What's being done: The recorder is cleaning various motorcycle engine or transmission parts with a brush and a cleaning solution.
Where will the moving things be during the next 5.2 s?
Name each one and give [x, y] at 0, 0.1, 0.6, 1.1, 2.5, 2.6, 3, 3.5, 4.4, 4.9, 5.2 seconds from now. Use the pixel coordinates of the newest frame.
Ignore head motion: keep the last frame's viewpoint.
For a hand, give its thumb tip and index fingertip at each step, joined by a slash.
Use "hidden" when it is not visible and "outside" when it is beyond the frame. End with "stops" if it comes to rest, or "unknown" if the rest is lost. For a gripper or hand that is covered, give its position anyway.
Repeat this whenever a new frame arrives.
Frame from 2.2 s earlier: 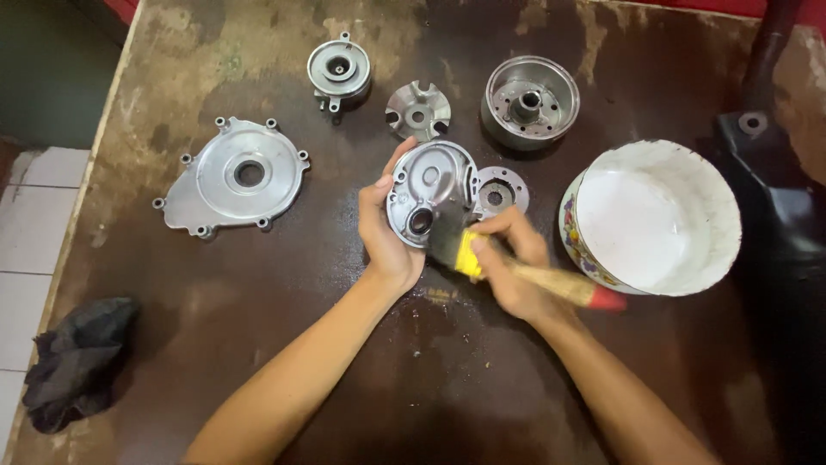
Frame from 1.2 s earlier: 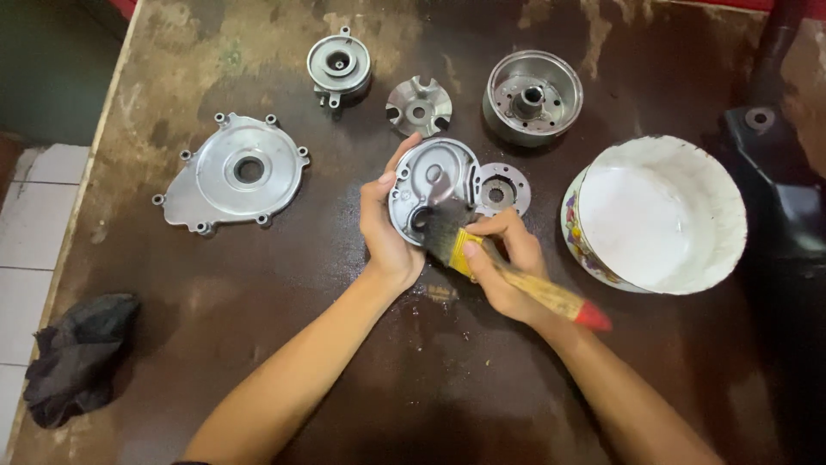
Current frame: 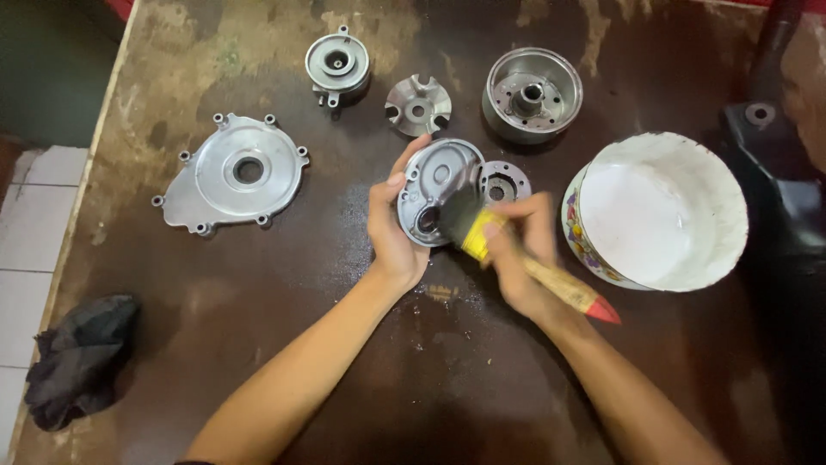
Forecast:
round metal cover with oil seal: [440, 191] [438, 190] [437, 189] [438, 190] [436, 187] [434, 188] [429, 184] [437, 188] [471, 212] [465, 200] [468, 206]
paintbrush with red-tipped wooden handle: [524, 261] [525, 266] [512, 269] [511, 262] [527, 240] [531, 248] [540, 239] [534, 244] [548, 237] [528, 267] [550, 256]
left hand: [394, 176]/[429, 135] [393, 174]/[427, 134] [393, 175]/[427, 135] [396, 175]/[430, 136] [386, 168]/[422, 131] [387, 169]/[421, 132] [376, 171]/[408, 127] [387, 168]/[425, 132] [423, 167]/[473, 136] [416, 166]/[461, 134] [424, 168]/[471, 131]
right hand: [504, 220]/[513, 206] [473, 242]/[483, 229] [474, 243]/[483, 226] [482, 226]/[492, 208] [475, 221]/[475, 211] [503, 209]/[506, 200] [492, 221]/[491, 214] [485, 223]/[489, 215] [490, 207]/[498, 183] [471, 240]/[475, 219] [489, 230]/[490, 200]

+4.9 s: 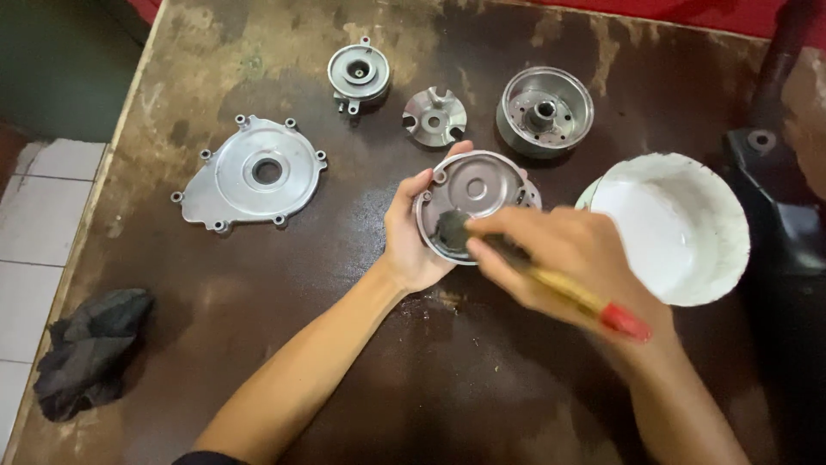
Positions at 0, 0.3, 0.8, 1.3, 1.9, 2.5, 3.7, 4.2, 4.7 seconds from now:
round metal cover with oil seal: [474, 205] [477, 211] [464, 211] [455, 210] [450, 204] [452, 209] [451, 207] [456, 215] [449, 209]
paintbrush with red-tipped wooden handle: [536, 273] [557, 262] [572, 264] [572, 275] [599, 228] [569, 252] [560, 250] [565, 246] [566, 253]
left hand: [427, 170]/[472, 141] [436, 172]/[482, 138] [417, 166]/[468, 131] [409, 173]/[463, 139] [403, 171]/[453, 137] [406, 176]/[456, 139] [405, 176]/[453, 138] [414, 180]/[465, 145] [402, 178]/[451, 141]
right hand: [480, 244]/[485, 224] [499, 235]/[501, 206] [513, 239]/[510, 214] [506, 252]/[503, 232] [553, 213]/[562, 224] [533, 224]/[543, 240] [522, 217]/[535, 234] [530, 217]/[543, 235] [520, 234]/[534, 254]

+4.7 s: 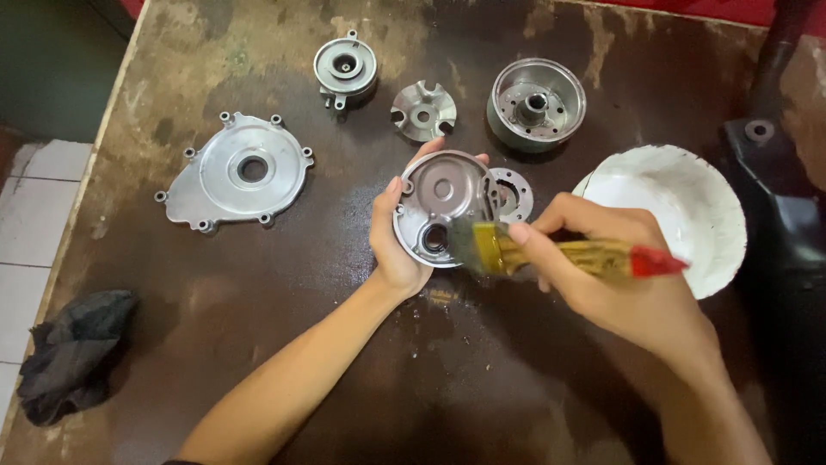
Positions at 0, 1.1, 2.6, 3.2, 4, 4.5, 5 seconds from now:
round metal cover with oil seal: [444, 208] [452, 217] [459, 219] stops
paintbrush with red-tipped wooden handle: [563, 253] [557, 259] [544, 260] [558, 236] [577, 229] [565, 231] [555, 244]
left hand: [395, 177]/[445, 138] [406, 182]/[460, 144] [413, 177]/[469, 143] stops
right hand: [515, 234]/[530, 254] [517, 229]/[530, 237] [508, 230]/[517, 244] [511, 227]/[517, 244] [540, 198]/[542, 211] [534, 202]/[538, 217] [525, 210]/[530, 223]

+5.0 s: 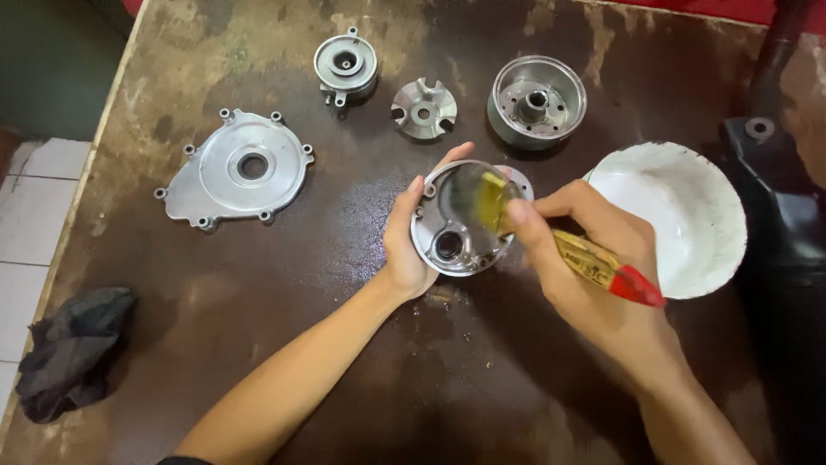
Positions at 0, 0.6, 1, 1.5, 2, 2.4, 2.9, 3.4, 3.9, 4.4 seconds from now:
paintbrush with red-tipped wooden handle: [552, 242] [548, 256] [547, 247] [548, 243] [550, 244] [564, 244] [572, 230] [568, 241] [575, 247] [564, 258]
right hand: [522, 208]/[527, 221] [495, 246]/[508, 256] [524, 209]/[530, 219] [523, 206]/[532, 217] [521, 211]/[533, 221] [506, 239]/[518, 257] [526, 219]/[533, 230] [525, 215]/[536, 233] [532, 216]/[546, 233] [521, 226]/[543, 246]

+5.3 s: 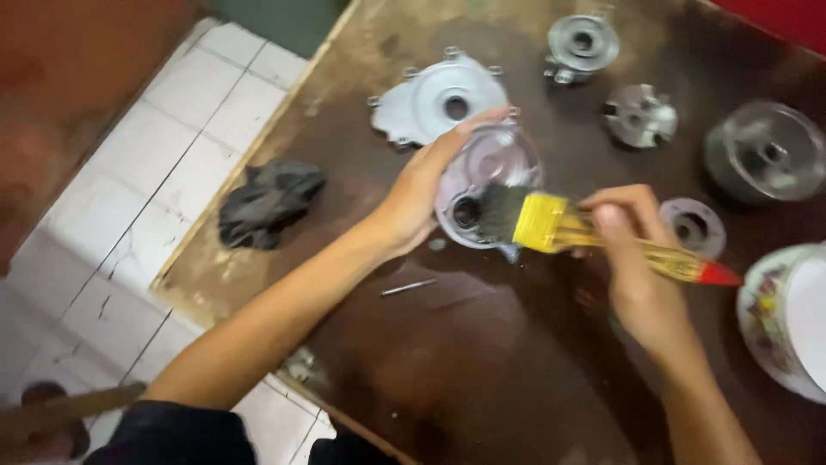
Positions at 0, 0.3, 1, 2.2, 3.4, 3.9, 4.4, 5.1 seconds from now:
round metal cover with oil seal: [488, 185] [428, 211] [224, 286] stops
paintbrush with red-tipped wooden handle: [604, 239] [524, 242] [640, 277] [706, 239] [585, 269] [584, 271] [586, 272] [595, 261]
large teardrop-shaped metal cover: [441, 103] [441, 103] [431, 138] [503, 201] [477, 196] [484, 200] stops
left hand: [462, 123]/[507, 111] [415, 166]/[437, 162] [460, 187]/[432, 121] [458, 177]/[510, 170] [425, 176]/[465, 162] [432, 177]/[471, 167] [429, 176]/[468, 164] [433, 180]/[471, 171]
right hand: [620, 205]/[597, 207] [513, 214]/[502, 201] [617, 261]/[605, 246] [662, 228]/[657, 221] [551, 235]/[553, 225] stops

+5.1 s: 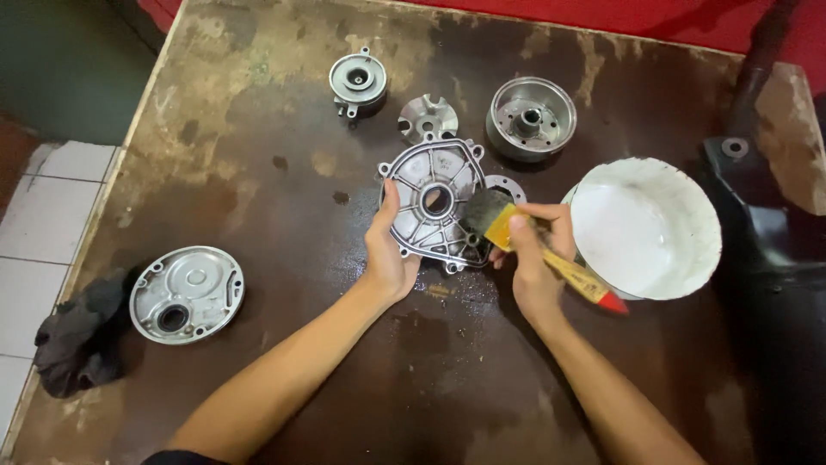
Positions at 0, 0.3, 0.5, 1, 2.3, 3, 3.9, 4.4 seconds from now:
paintbrush with red-tipped wooden handle: [543, 254] [531, 265] [543, 256] [543, 257] [525, 268] [531, 269] [545, 261] [541, 265]

